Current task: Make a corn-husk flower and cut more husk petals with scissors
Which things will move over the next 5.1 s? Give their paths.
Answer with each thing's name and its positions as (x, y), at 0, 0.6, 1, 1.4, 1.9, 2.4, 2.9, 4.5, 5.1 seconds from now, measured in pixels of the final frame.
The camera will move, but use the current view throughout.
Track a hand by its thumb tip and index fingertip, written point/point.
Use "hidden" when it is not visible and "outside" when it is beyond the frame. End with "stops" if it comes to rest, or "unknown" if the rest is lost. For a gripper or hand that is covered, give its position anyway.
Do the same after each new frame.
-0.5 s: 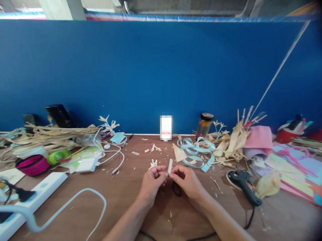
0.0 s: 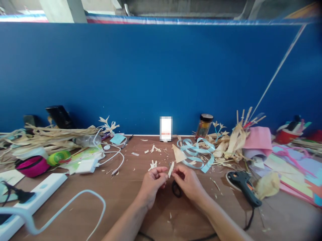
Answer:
small pale corn-husk strip: (171, 169) (173, 172) (170, 168) (172, 173) (171, 173) (152, 159) hidden (152, 164) (152, 164)
left hand: (169, 175)/(166, 170) (170, 180)/(169, 173) (168, 173)/(168, 171) (171, 176)/(170, 175) (172, 177)/(171, 179) (152, 164)/(152, 161) (159, 167)/(158, 161) (166, 179)/(168, 181) (166, 180)/(170, 179)
right hand: (174, 173)/(174, 176) (180, 167)/(180, 171) (178, 166)/(178, 169) (175, 168)/(175, 171) (174, 170)/(174, 173) (181, 165)/(181, 168) (175, 171)/(176, 173) (182, 166)/(179, 169) (178, 170)/(176, 172)

